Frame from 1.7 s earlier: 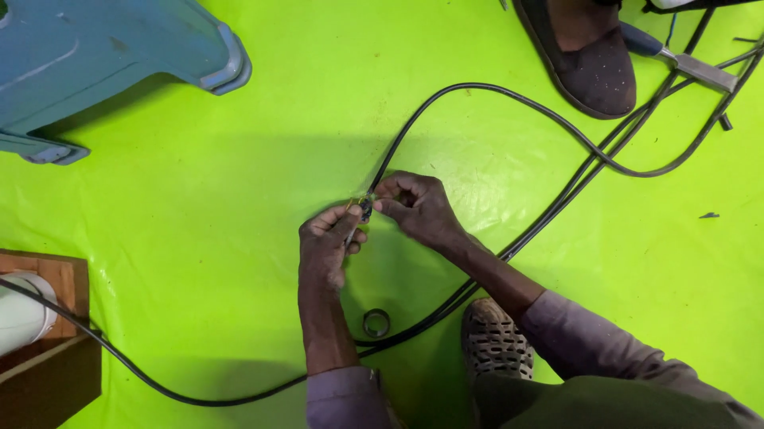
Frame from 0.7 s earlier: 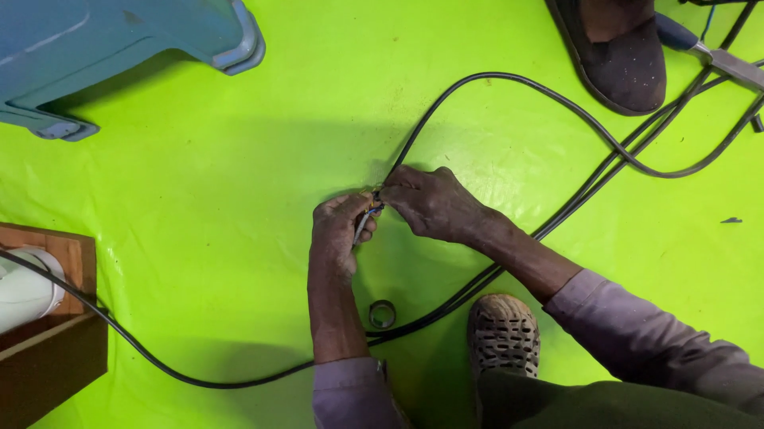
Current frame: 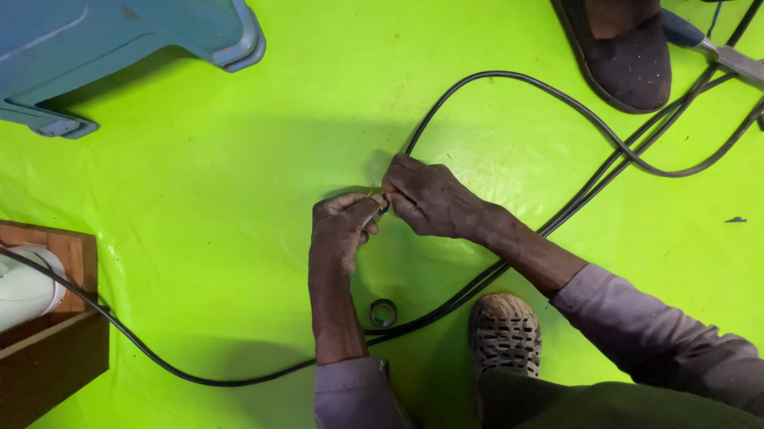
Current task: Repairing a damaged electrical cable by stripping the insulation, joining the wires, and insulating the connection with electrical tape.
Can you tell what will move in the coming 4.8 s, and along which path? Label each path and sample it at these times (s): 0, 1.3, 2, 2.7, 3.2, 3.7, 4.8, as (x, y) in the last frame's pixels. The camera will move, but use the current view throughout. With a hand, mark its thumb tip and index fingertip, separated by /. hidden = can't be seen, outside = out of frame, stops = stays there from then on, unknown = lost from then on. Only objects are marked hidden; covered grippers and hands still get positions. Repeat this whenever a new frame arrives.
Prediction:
right hand: (391, 190)/(395, 195) (396, 201)/(392, 193) (406, 185)/(395, 184) (402, 182)/(393, 183) (402, 185)/(398, 199) (408, 194)/(407, 203) (408, 178)/(401, 179)

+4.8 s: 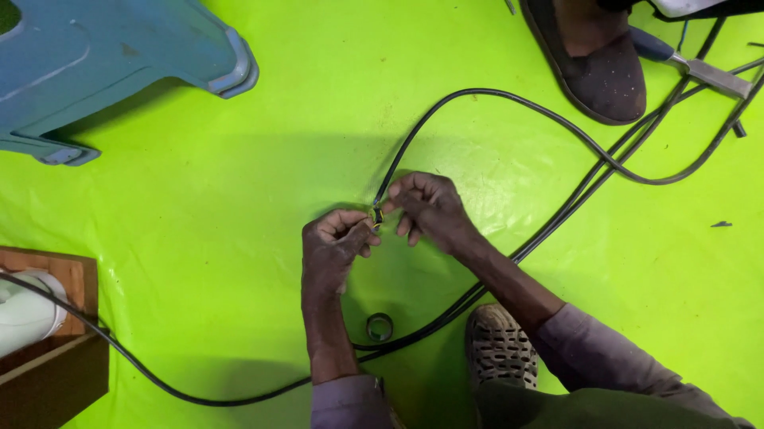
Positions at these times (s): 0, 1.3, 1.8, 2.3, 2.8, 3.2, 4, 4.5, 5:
roll of black electrical tape: (378, 327) (378, 327) (378, 327) (378, 327) (378, 327) (378, 327) (378, 327) (382, 287) (384, 224)
right hand: (396, 193)/(390, 195) (399, 195)/(396, 197) (392, 221)/(386, 220) (392, 215)/(389, 211) (391, 213)/(390, 208) (393, 220)/(392, 208) (379, 296)/(382, 291) (390, 301)/(395, 295) (401, 226)/(396, 228)

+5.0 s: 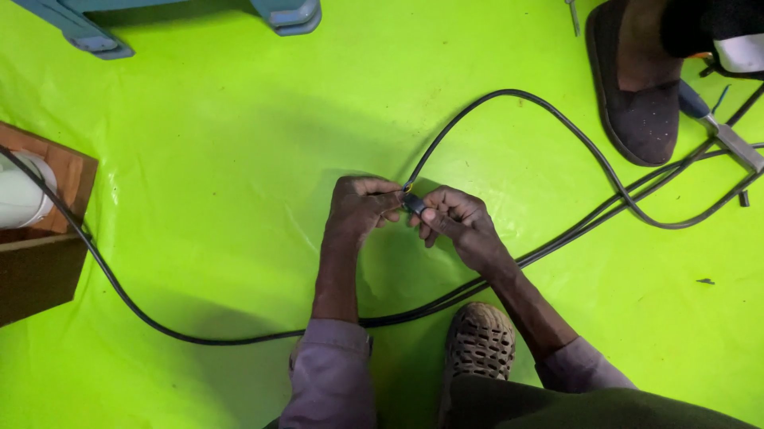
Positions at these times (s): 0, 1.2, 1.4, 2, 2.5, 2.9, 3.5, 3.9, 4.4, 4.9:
black electrical cable: (407, 187) (396, 165) stops
roll of black electrical tape: (414, 205) (421, 212) (423, 207) (426, 203) (421, 194) (424, 199) (428, 200) (432, 199) (448, 181) (441, 189)
left hand: (399, 197)/(393, 190) (416, 201)/(414, 191) (414, 204)/(415, 194) (412, 198)/(420, 171) (425, 205)/(423, 181) (428, 211)/(433, 187) (428, 218)/(424, 194) (438, 229)/(427, 177) (449, 194)/(444, 185) (436, 189)/(434, 185)
right hand: (428, 212)/(420, 213) (427, 219)/(424, 221) (427, 216)/(424, 218) (438, 209)/(429, 212) (442, 198)/(443, 193) (448, 198)/(446, 205) (459, 200)/(459, 198) (463, 190)/(461, 191) (462, 187)/(462, 186) (474, 175)/(460, 187)

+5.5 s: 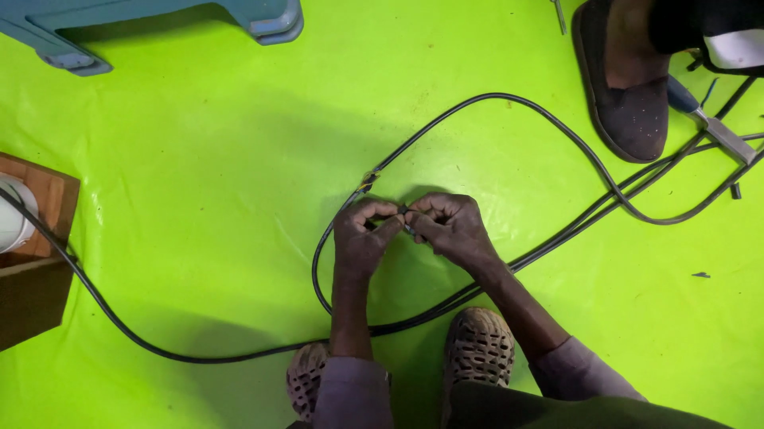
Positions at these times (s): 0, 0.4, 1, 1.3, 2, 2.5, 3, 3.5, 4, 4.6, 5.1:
black electrical cable: (370, 180) (361, 190) (373, 196) (377, 195) (384, 197) (388, 192) (383, 197) (371, 203) (350, 204) (350, 216) (360, 201)
roll of black electrical tape: (406, 219) (396, 224) (372, 208) (372, 206) (375, 208) (362, 189) (359, 185) (365, 189) (350, 189) (341, 183) (392, 228)
left hand: (401, 219)/(394, 212) (339, 212)/(334, 206) (361, 218)/(363, 205) (368, 217)/(368, 206) (362, 207)/(365, 207) (364, 205)/(363, 212) (359, 210)/(354, 207) (360, 208)/(356, 205) (360, 206)/(356, 205) (362, 209)/(358, 211) (351, 207)/(353, 205)
right hand: (411, 217)/(409, 218) (400, 222)/(397, 227) (384, 213)/(383, 219) (385, 207)/(387, 214) (383, 217)/(386, 208) (373, 207)/(383, 185) (380, 210)/(385, 212) (362, 167)/(397, 184) (339, 186)/(352, 185) (345, 192)/(359, 191) (398, 245)/(407, 237)

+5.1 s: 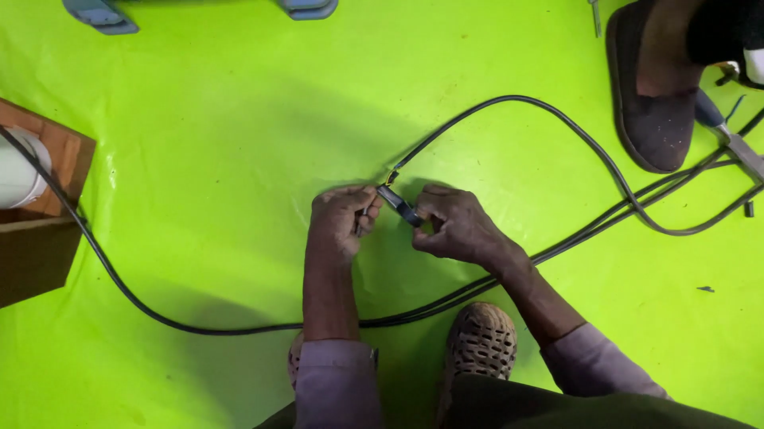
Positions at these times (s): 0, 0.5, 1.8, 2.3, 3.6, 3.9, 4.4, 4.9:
black electrical cable: (390, 180) (400, 180) (387, 157) (379, 159) (391, 169) (387, 178) stops
roll of black electrical tape: (409, 214) (402, 213) (371, 136) (359, 136) (381, 145) (399, 161) (413, 195) (413, 201)
left hand: (370, 191)/(371, 190) (384, 186)/(382, 192) (375, 173)/(368, 155) (368, 177)/(370, 170) (382, 177)/(396, 186) (380, 185)/(394, 194) (384, 190)/(391, 198) (374, 184)/(381, 201)
right hand: (414, 231)/(424, 224) (401, 224)/(403, 220) (375, 107)/(393, 133) (354, 128)/(352, 126) (380, 145)/(389, 138) (401, 165)/(413, 153) (414, 205)/(427, 198) (404, 205)/(416, 203)

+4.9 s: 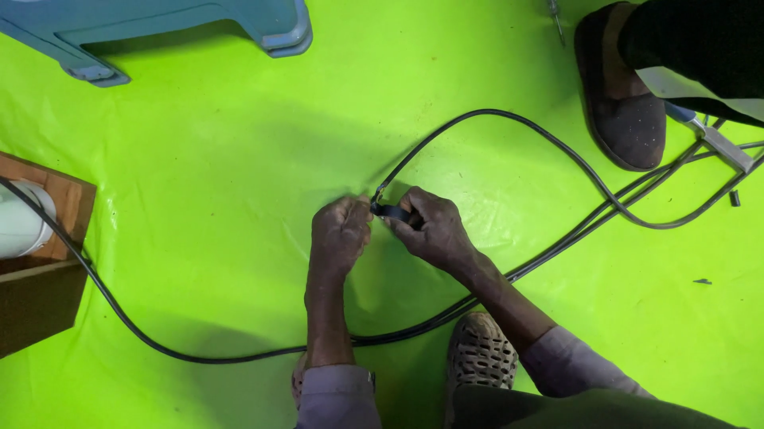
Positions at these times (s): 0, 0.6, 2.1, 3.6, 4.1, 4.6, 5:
black electrical cable: (376, 198) (374, 197) (359, 180) (360, 193) (361, 188) (373, 180) (367, 180)
roll of black electrical tape: (402, 216) (359, 204) (337, 160) (389, 208) (381, 215) (359, 185) (343, 189)
left hand: (361, 202)/(370, 219) (358, 206)/(368, 224) (370, 196)/(357, 181) (349, 202)/(356, 205) (346, 195)/(358, 202) (356, 193)/(371, 202) (360, 198)/(357, 190)
right hand: (393, 220)/(405, 217) (360, 211)/(364, 214) (331, 159)/(345, 156) (395, 217)/(399, 212) (384, 220)/(386, 217) (366, 192)/(367, 187) (353, 208)/(350, 205)

